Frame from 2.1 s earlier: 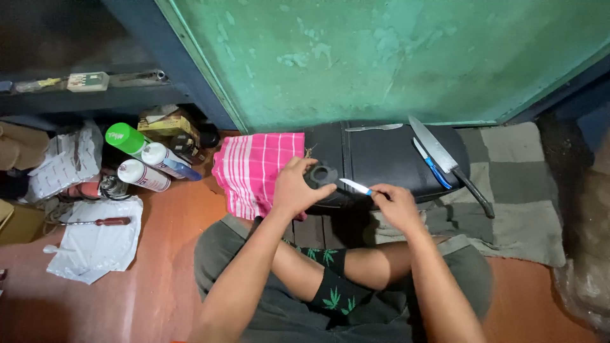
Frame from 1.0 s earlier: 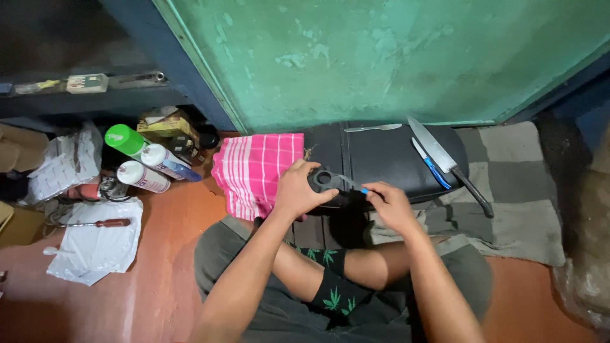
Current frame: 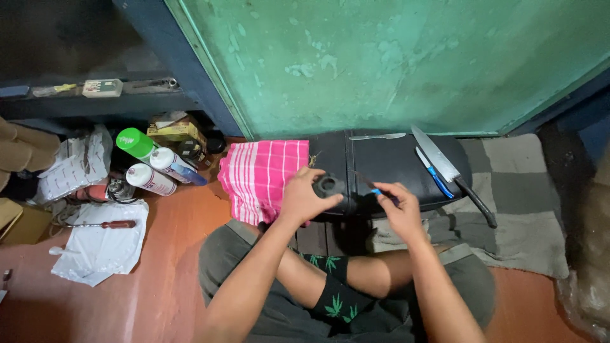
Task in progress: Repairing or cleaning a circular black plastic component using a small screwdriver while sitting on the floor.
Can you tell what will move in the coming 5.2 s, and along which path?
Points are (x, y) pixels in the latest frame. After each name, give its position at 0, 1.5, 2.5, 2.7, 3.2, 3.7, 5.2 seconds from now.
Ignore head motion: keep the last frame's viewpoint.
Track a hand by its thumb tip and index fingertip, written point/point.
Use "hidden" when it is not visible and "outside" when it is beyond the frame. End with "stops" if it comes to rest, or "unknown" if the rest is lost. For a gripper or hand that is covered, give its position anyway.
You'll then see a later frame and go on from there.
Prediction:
round dark grey disc with center hole: (329, 186) (338, 195) (324, 180) (338, 191) (329, 185) (324, 181) (329, 185)
small blue-handled paring knife: (376, 191) (359, 197) (383, 193) (368, 192) (379, 192) (368, 196) (374, 193)
left hand: (341, 201)/(325, 175) (351, 213)/(336, 184) (337, 193)/(319, 170) (349, 207)/(333, 180) (340, 199)/(324, 174) (337, 196)/(320, 170) (340, 203)/(325, 174)
right hand: (379, 196)/(374, 183) (367, 200)/(359, 191) (387, 199)/(381, 192) (374, 197)/(369, 189) (384, 198)/(379, 189) (374, 205)/(367, 195) (379, 199)/(374, 190)

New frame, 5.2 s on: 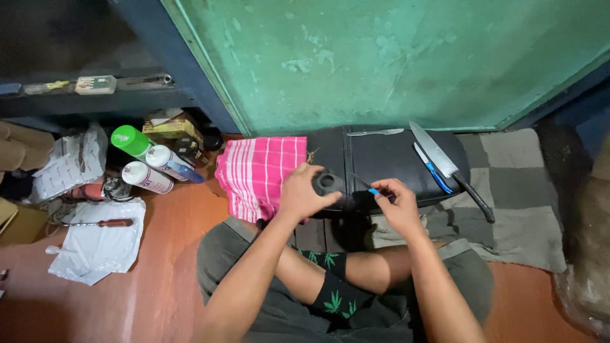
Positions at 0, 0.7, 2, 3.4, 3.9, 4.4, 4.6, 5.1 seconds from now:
round dark grey disc with center hole: (327, 182) (333, 187) (330, 185) (346, 195) (336, 189) stops
small blue-handled paring knife: (372, 190) (369, 190) (374, 184) (367, 193) (358, 193) (372, 188) (364, 197) (369, 189)
left hand: (338, 199)/(323, 171) (344, 205)/(329, 176) (340, 201)/(326, 173) (353, 215)/(345, 178) (347, 206)/(333, 176) stops
right hand: (377, 195)/(372, 186) (373, 195)/(368, 187) (380, 190)/(375, 182) (354, 195)/(357, 202) (358, 194)/(354, 198) (377, 192)/(367, 190) (368, 199)/(363, 198) (365, 191)/(367, 184)

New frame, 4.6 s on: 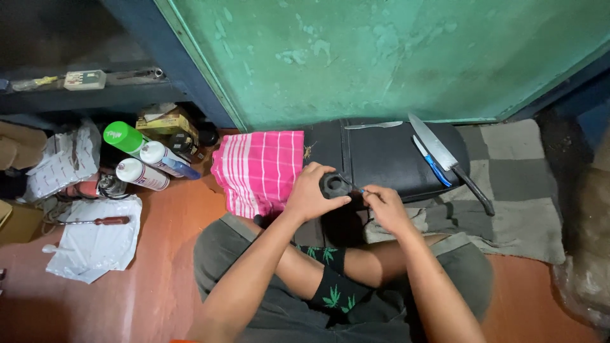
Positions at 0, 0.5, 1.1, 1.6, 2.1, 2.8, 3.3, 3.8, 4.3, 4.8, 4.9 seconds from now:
round dark grey disc with center hole: (335, 185) (334, 184) (325, 178) (317, 171) (318, 173) (310, 168) (321, 178) (330, 183) (332, 182) (319, 171) (330, 179)
small blue-handled paring knife: (362, 191) (368, 183) (363, 182) (371, 182) (363, 185) (371, 184) (350, 183) (353, 185) (371, 181) (372, 176) (363, 181)
left hand: (347, 205)/(334, 173) (348, 203)/(333, 173) (340, 193)/(325, 167) (332, 187)/(316, 161) (334, 188)/(319, 162) (327, 183)/(310, 157) (336, 194)/(321, 166) (343, 200)/(329, 169) (344, 200)/(330, 169) (333, 189)/(316, 160) (342, 197)/(327, 166)
right hand: (367, 193)/(362, 192) (363, 185)/(365, 178) (367, 189)/(360, 175) (380, 186)/(369, 177) (370, 192)/(358, 181) (380, 193)/(366, 180) (364, 189)/(350, 179) (363, 192)/(353, 181) (369, 185)/(367, 173) (380, 186)/(373, 172) (370, 190)/(361, 176)

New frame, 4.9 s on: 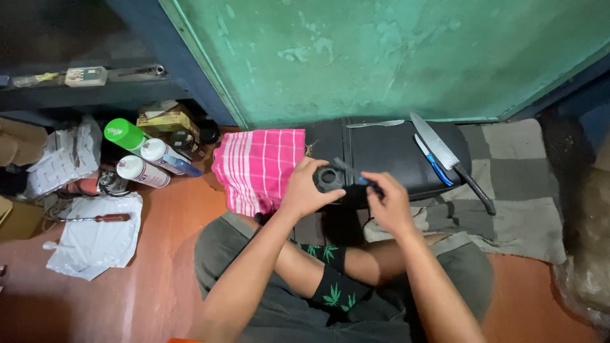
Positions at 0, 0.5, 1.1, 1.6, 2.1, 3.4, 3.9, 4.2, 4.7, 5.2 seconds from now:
round dark grey disc with center hole: (329, 178) (337, 184) (347, 181) (328, 171) (325, 170) (325, 168) (332, 170) (333, 170) (326, 166) (327, 166)
small blue-handled paring knife: (362, 180) (370, 184) (373, 179) (359, 187) (357, 191) (356, 189) (349, 184) (346, 185) stops
left hand: (342, 196)/(327, 165) (345, 201)/(335, 165) (338, 187)/(335, 178) (329, 178)/(323, 172) (327, 176)/(322, 169) (327, 173)/(321, 167) (331, 178)/(325, 172) (329, 177)/(325, 170) (321, 170)/(319, 163) (323, 170)/(321, 159)
right hand: (369, 189)/(360, 176) (355, 184)/(353, 185) (363, 181)/(364, 179) (367, 196)/(361, 188) (363, 198)/(360, 194) (362, 194)/(358, 189) (362, 192)/(350, 181) (357, 194)/(347, 183) (352, 203)/(345, 188) (350, 197)/(344, 187)

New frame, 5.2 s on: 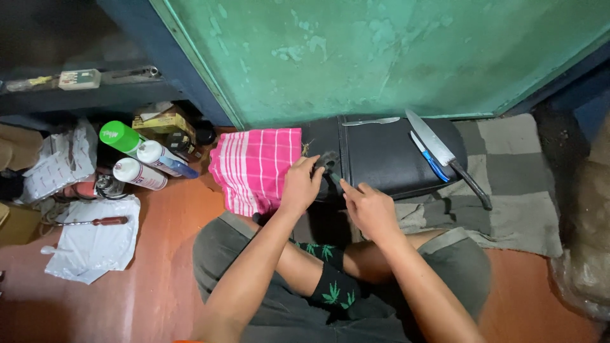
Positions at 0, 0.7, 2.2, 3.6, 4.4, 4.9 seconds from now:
left hand: (321, 168)/(319, 157) (324, 170)/(326, 155) (325, 176)/(334, 155) (323, 176)/(328, 157) stops

